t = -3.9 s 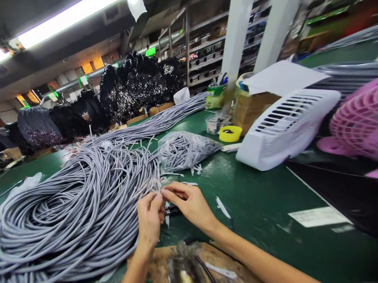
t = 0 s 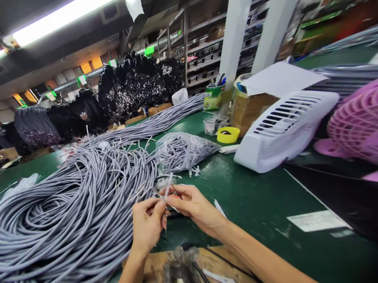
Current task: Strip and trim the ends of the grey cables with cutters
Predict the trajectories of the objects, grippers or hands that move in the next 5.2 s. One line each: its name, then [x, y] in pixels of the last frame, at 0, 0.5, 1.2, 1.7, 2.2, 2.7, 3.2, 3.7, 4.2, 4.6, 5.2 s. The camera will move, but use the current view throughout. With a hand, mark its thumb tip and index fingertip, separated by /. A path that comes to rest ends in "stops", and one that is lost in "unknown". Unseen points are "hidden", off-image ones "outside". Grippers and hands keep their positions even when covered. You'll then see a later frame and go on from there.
short grey cable piece: [165, 197] [163, 199] [153, 202] [147, 209] [164, 210] [165, 199] [159, 195] [165, 198] [162, 206] [165, 201] [159, 198]
thin dark blade tool: [176, 192] [182, 192] [184, 193] [185, 194] [183, 182] [183, 189] [182, 191] [181, 199] [180, 206] [182, 195] hidden
left hand: [168, 198]/[170, 212] [166, 196]/[164, 197] [152, 190]/[157, 206] [142, 186]/[148, 201] [163, 195]/[162, 208] [169, 200]/[158, 188] [165, 200]/[162, 192] [162, 199]/[166, 203] [161, 196]/[161, 203] [168, 199]/[165, 201] [165, 200]/[163, 199]
right hand: [162, 199]/[162, 200] [166, 192]/[168, 196] [165, 199]/[165, 208] [162, 189]/[170, 193] [168, 179]/[172, 192] [165, 190]/[169, 196] [172, 187]/[173, 188] [171, 202]/[172, 213] [166, 195]/[165, 204] [170, 190]/[170, 199] [167, 193]/[171, 197]

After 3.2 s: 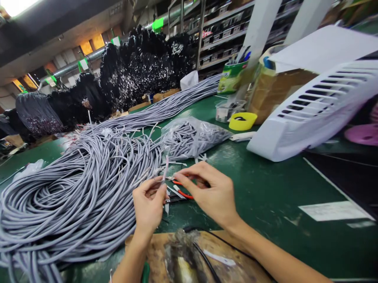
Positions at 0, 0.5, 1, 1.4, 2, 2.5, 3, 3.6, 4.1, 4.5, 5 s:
short grey cable piece: [164, 181] [170, 183] [166, 191] [169, 186] [163, 183] [165, 183] [165, 183] [165, 183] [169, 185] [158, 193] [159, 190]
thin dark blade tool: [188, 177] [186, 184] [185, 191] [188, 181] hidden hidden hidden hidden hidden hidden [201, 188]
left hand: [169, 185]/[166, 178] [165, 184]/[170, 189] [165, 181]/[165, 188] [173, 184]/[169, 187] [169, 185]/[167, 184] [169, 183]/[167, 184] [170, 184]/[170, 187] [174, 186]/[168, 179] [178, 188]/[169, 179] [160, 177]/[160, 184] [150, 175]/[147, 183]
right hand: [178, 172]/[178, 173] [177, 187]/[177, 198] [171, 180]/[169, 189] [175, 176]/[174, 184] [172, 178]/[176, 183] [172, 180]/[176, 186] [173, 180]/[176, 186] [207, 164]/[208, 176] [169, 183]/[169, 186] [167, 183]/[168, 187] [173, 176]/[174, 179]

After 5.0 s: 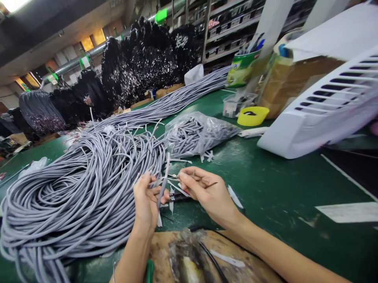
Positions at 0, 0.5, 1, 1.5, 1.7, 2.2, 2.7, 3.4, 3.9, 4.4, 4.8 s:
short grey cable piece: [163, 189] [167, 181] [173, 186] [183, 184] [185, 184] [184, 185] [183, 186] [184, 188] [187, 192] [165, 184] [168, 181]
thin dark blade tool: [209, 186] [225, 210] [255, 174] [231, 177] hidden hidden hidden [210, 185] [206, 178] hidden hidden
left hand: [154, 173]/[151, 181] [168, 181]/[173, 182] [173, 189]/[173, 175] [166, 191]/[180, 181] [167, 191]/[182, 187] [168, 190]/[182, 189] [167, 192]/[181, 191] [173, 193]/[184, 191] [172, 197]/[190, 203] [168, 192]/[161, 205] [173, 189]/[153, 185]
right hand: [178, 174]/[178, 178] [191, 182]/[187, 188] [216, 155]/[214, 157] [218, 173]/[222, 178] [203, 182]/[206, 187] [196, 180]/[199, 187] [194, 179]/[199, 186] [190, 178]/[194, 183] [187, 170]/[193, 175] [261, 133]/[270, 147] [167, 189]/[161, 166]

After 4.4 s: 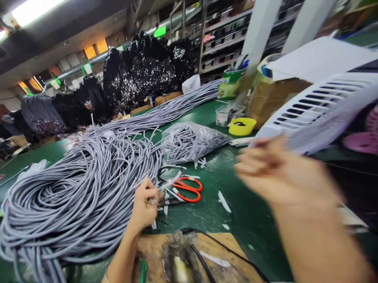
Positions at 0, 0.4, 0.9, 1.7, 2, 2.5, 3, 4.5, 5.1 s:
short grey cable piece: [161, 189] [163, 186] [160, 198] [163, 190] [151, 190] [164, 199] [155, 194] [156, 201] [157, 204]
left hand: [163, 197]/[157, 208] [167, 194]/[150, 189] [150, 179]/[156, 183] [165, 189]/[160, 179] [151, 178]/[157, 182] [166, 183]/[172, 203] [137, 172]/[146, 181] [162, 191]/[168, 193] [162, 191]/[169, 193]
right hand: [237, 147]/[249, 158] [161, 193]/[158, 172] [162, 190]/[164, 183] [165, 189]/[167, 180] [165, 189]/[166, 181] [169, 184]/[171, 193] [175, 184]/[172, 190] [171, 189]/[177, 199] [179, 191]/[179, 209]

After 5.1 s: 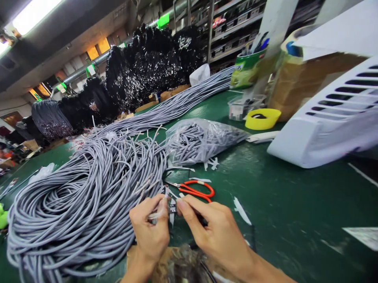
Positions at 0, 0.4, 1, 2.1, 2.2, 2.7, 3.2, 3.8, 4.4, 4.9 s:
short grey cable piece: [156, 215] [153, 212] [156, 217] [152, 208] [152, 210] [156, 213] [179, 218] [161, 197] [163, 195] [158, 193]
thin dark blade tool: hidden hidden hidden hidden hidden hidden hidden [179, 187] [200, 196] hidden
left hand: [162, 200]/[170, 202] [162, 200]/[171, 205] [162, 201]/[168, 198] [163, 197]/[172, 203] [165, 199]/[173, 202] [166, 201]/[173, 203] [179, 211]/[187, 212] [161, 197]/[170, 202] [161, 197]/[171, 195] [152, 193]/[158, 188]
right hand: [180, 201]/[182, 221] [178, 202]/[182, 224] [177, 200]/[189, 225] [180, 199]/[177, 214] stops

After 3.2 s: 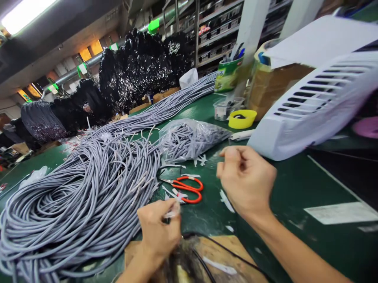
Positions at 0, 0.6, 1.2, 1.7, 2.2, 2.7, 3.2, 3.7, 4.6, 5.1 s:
short grey cable piece: [172, 212] [156, 193] [157, 192] [153, 189] [136, 183] [143, 188] [145, 189] [153, 190] [159, 194] [156, 193]
black metal snips: [169, 204] [169, 204] [169, 204] [169, 204] [169, 204] [165, 194] [154, 188] [157, 187] [177, 188] [178, 189]
thin dark blade tool: hidden [172, 183] [190, 190] hidden hidden hidden hidden hidden hidden hidden
left hand: [173, 206]/[180, 207] [156, 194]/[164, 197] [156, 194]/[165, 192] [147, 190]/[153, 186] [139, 183]/[140, 178] [146, 186]/[147, 183] [149, 186]/[148, 183] [159, 191]/[161, 195] [166, 190]/[166, 187] [157, 188]/[161, 197]

